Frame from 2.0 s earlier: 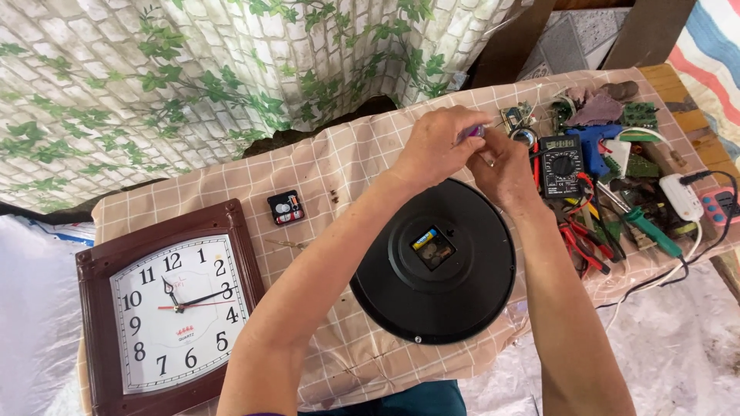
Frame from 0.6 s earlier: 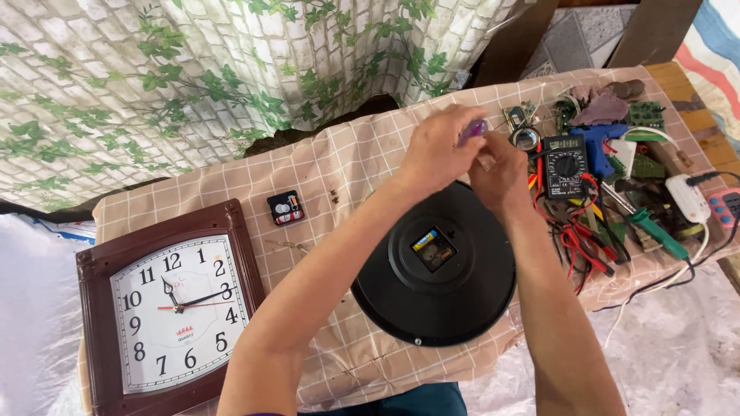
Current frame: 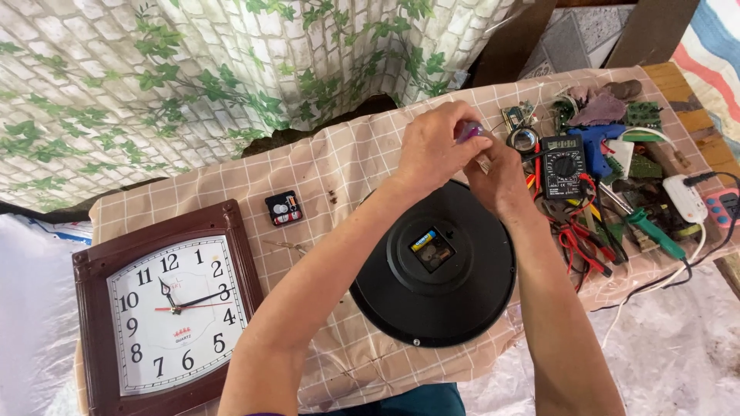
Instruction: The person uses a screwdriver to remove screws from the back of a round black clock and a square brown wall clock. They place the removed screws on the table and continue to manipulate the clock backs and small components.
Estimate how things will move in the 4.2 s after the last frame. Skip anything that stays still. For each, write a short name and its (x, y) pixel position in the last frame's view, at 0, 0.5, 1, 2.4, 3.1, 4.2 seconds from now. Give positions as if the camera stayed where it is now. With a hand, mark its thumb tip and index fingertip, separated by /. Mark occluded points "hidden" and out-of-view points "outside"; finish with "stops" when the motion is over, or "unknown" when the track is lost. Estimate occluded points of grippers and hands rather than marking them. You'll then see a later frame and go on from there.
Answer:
purple-handled screwdriver: (469, 133) (467, 131) (469, 133) (474, 142) (476, 140) (474, 155)
left hand: (492, 141)/(479, 122) (489, 140)/(478, 120) (494, 142)/(473, 124) (489, 148)/(484, 121) (490, 154)/(481, 130) (486, 164)/(492, 140)
right hand: (469, 157)/(465, 159) (475, 161)/(469, 155) (463, 157)/(461, 135) (466, 158)/(468, 143) (467, 163)/(467, 144) (468, 169)/(470, 157)

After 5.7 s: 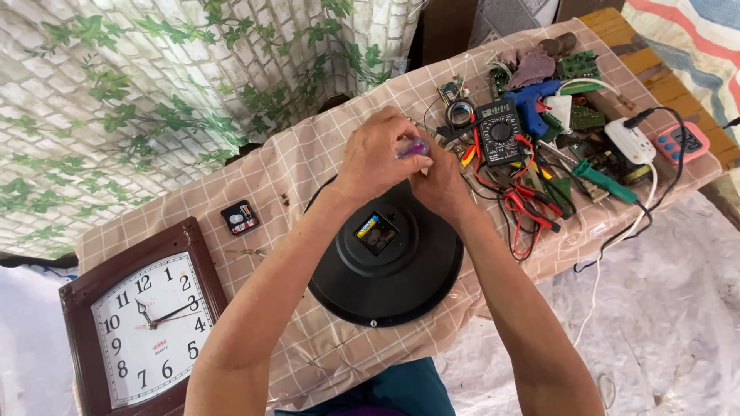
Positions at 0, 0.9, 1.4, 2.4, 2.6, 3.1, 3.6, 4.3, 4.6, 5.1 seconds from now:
purple-handled screwdriver: (409, 149) (410, 168) (400, 170) (392, 184) (354, 232) (304, 311) (291, 373) (312, 369) (322, 361) (312, 355)
left hand: (429, 158)/(415, 140) (386, 187)/(385, 168) (342, 224)/(341, 206) (324, 259)/(325, 242) (296, 294)/(298, 285) (278, 348)/(280, 342) (277, 343)/(277, 328) (281, 313)/(283, 318) (280, 312)/(281, 321) (282, 321)/(278, 302)
right hand: (411, 163)/(402, 143) (401, 178)/(399, 155) (391, 177)/(390, 158) (376, 191)/(378, 170) (342, 239)/(344, 223) (294, 318)/(297, 300) (283, 368)/(270, 358) (303, 375)/(300, 354) (315, 374)/(317, 346) (303, 365)/(306, 341)

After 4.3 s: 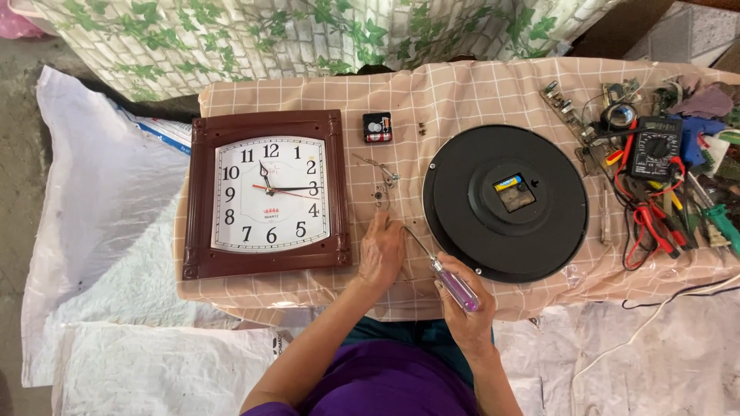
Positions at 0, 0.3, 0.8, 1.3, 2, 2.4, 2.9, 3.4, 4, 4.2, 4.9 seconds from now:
purple-handled screwdriver: (449, 281) (473, 276) (465, 266) (483, 269) (493, 161) (475, 148) (471, 144) (469, 127) stops
left hand: (400, 227)/(398, 232) (399, 226)/(396, 234) (401, 234)/(409, 215) (399, 229)/(403, 221) (462, 168)/(473, 133) (460, 162)/(474, 137) (454, 156)/(471, 130) (475, 139)/(492, 102) (484, 126)/(489, 114) (484, 126)/(486, 114) (483, 125)/(482, 116)
right hand: (435, 283)/(444, 263) (462, 284)/(472, 261) (452, 272)/(463, 252) (469, 275)/(481, 255) (485, 165)/(488, 150) (465, 152)/(465, 146) (463, 146)/(465, 145) (464, 146)/(467, 155) (469, 150)/(472, 154) (467, 148)/(468, 153) (468, 146)/(474, 157)

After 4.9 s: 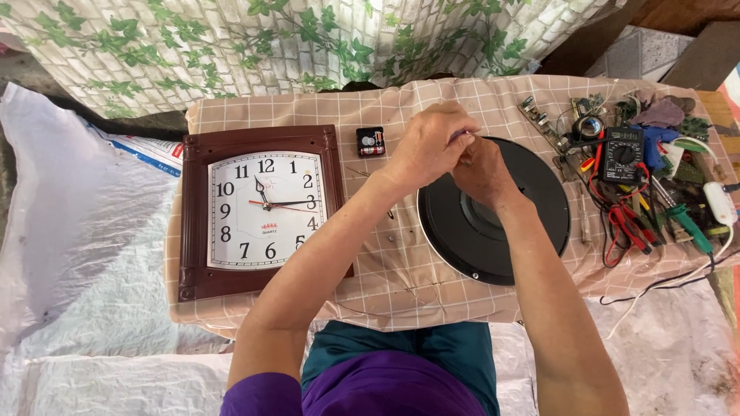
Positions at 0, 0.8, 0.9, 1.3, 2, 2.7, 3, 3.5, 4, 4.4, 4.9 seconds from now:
left hand: (477, 136)/(477, 128) (475, 137)/(461, 126) (473, 138)/(458, 125) (469, 134)/(465, 126) (468, 133)/(454, 120) (462, 134)/(465, 118) (468, 141)/(464, 115) (463, 138)/(467, 120) (466, 140)/(463, 122) (465, 139)/(464, 122) (468, 146)/(458, 131)
right hand: (460, 156)/(466, 166) (450, 152)/(451, 158) (451, 147)/(454, 149) (452, 152)/(449, 143) (447, 148)/(449, 138) (449, 146)/(442, 136) (453, 150)/(453, 147) (443, 146)/(443, 127) (449, 148)/(445, 140) (453, 148)/(443, 146) (457, 160)/(449, 167)

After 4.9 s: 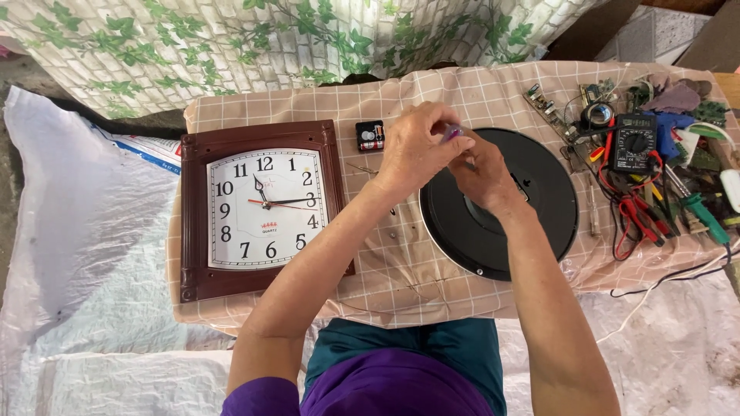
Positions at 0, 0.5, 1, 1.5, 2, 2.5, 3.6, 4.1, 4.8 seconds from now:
left hand: (467, 140)/(457, 125) (464, 139)/(459, 119) (467, 137)/(458, 121) (471, 137)/(455, 122) (466, 143)/(458, 114) (468, 140)/(468, 109) (473, 143)/(470, 125) (475, 141)/(464, 126) (469, 138)/(475, 119)
right hand: (457, 154)/(449, 162) (448, 144)/(449, 146) (450, 143)/(452, 154) (450, 150)/(449, 147) (458, 145)/(450, 139) (452, 150)/(450, 129) (450, 154)/(455, 129) (451, 151)/(452, 129) (455, 145)/(453, 119)

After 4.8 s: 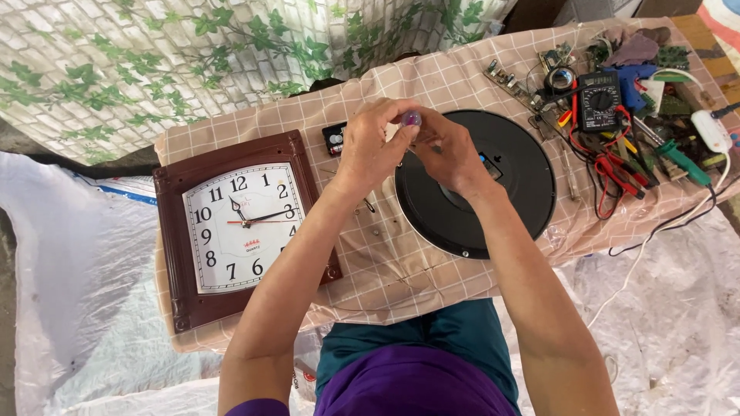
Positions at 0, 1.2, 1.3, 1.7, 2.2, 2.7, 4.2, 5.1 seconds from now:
purple-handled screwdriver: (410, 120) (411, 123) (408, 122) (411, 121) (426, 134) (495, 202) (559, 266) (588, 220)
left hand: (419, 129)/(421, 110) (424, 127)/(418, 109) (424, 130)/(413, 113) (426, 129)/(416, 113) (393, 131)/(394, 115) (397, 171)/(398, 167) (384, 167)/(397, 169) (386, 172)/(395, 174)
right hand: (411, 138)/(403, 113) (407, 143)/(401, 130) (410, 144)/(397, 122) (412, 148)/(403, 138) (417, 142)/(410, 116) (482, 207)/(490, 179) (541, 267)/(556, 246) (581, 216)/(595, 209)

